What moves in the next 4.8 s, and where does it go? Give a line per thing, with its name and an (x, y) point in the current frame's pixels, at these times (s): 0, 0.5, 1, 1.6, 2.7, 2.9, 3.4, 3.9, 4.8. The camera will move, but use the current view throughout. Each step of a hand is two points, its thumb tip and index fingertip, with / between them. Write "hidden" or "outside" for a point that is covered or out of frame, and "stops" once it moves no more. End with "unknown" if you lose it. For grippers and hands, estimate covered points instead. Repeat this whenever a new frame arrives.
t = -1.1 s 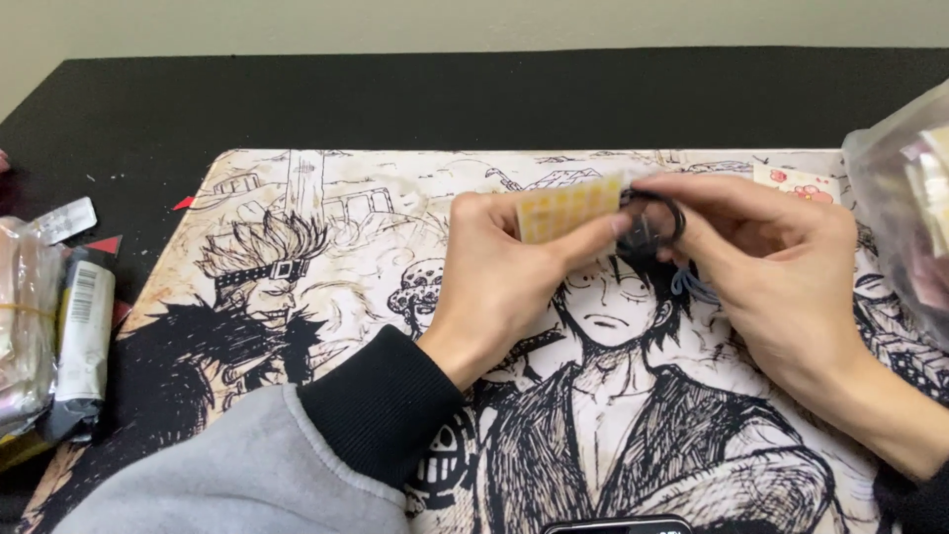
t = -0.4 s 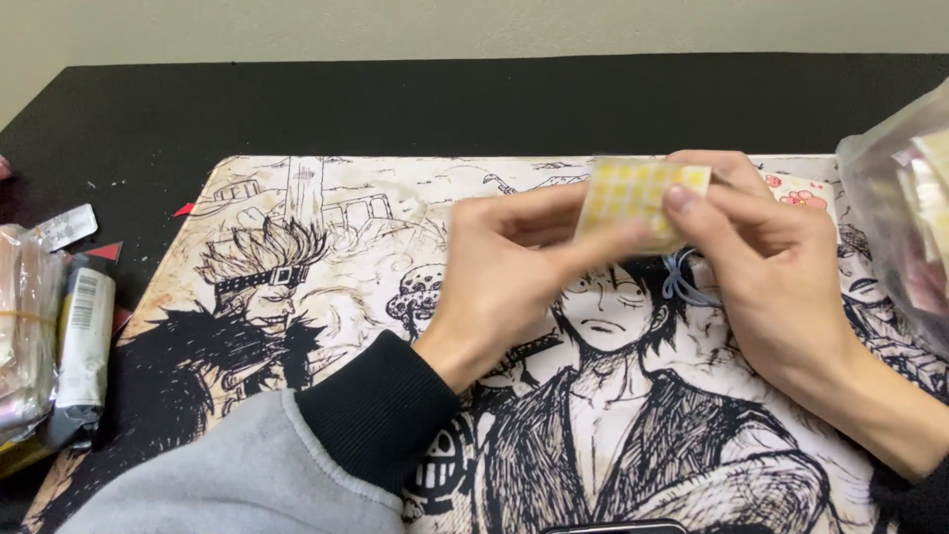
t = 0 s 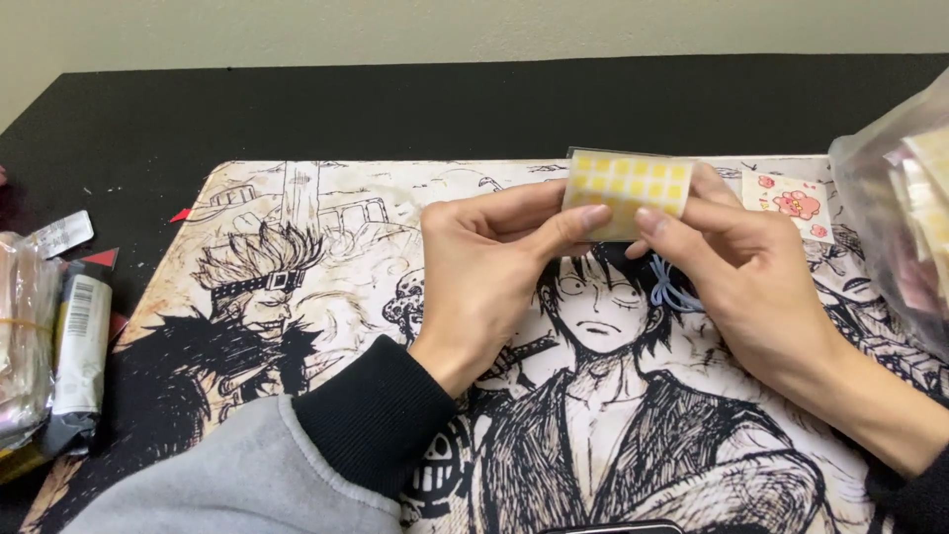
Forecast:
yellow checkered packet: (627, 194) (593, 175) (595, 250) (608, 243) (692, 48) outside outside hidden hidden
small card with pink flower: (789, 205) (789, 205) (789, 205) (789, 205) (789, 205) (789, 205) (789, 205) (789, 205) (739, 269)
left hand: (598, 222)/(590, 181) (583, 207)/(569, 174) (610, 221)/(609, 218) (625, 267)/(618, 222) (607, 176)/(635, 145) (696, 318)/(743, 225) (796, 344)/(786, 245) (802, 335)/(778, 238) (693, 292)/(823, 243)
right hand: (642, 230)/(618, 232) (651, 224)/(652, 165) (645, 229)/(635, 197) (677, 195)/(639, 191) outside/(736, 4) outside outside outside outside

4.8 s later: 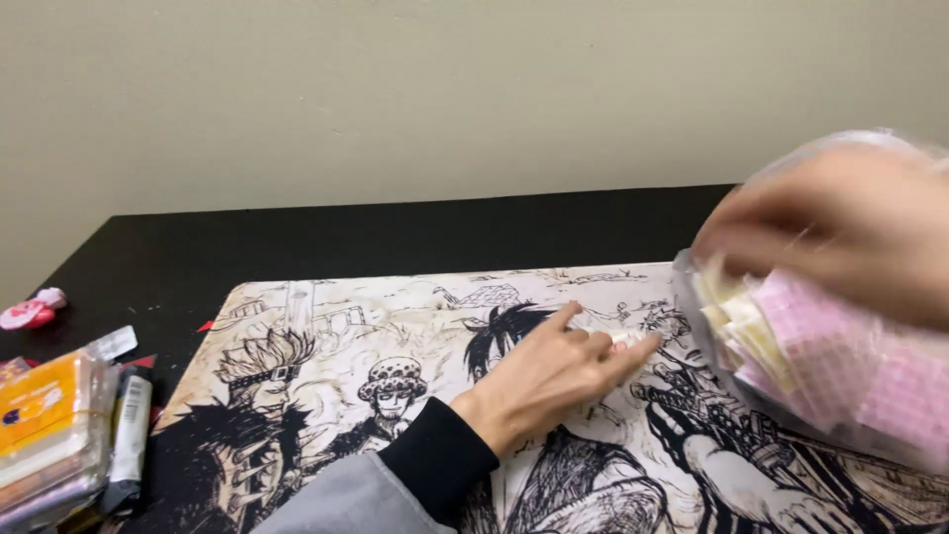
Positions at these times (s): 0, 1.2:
small card with pink flower: (623, 344) (546, 283)
left hand: (586, 362)/(652, 325) (502, 260)/(510, 255)
right hand: (713, 252)/(705, 269) (549, 248)/(554, 244)

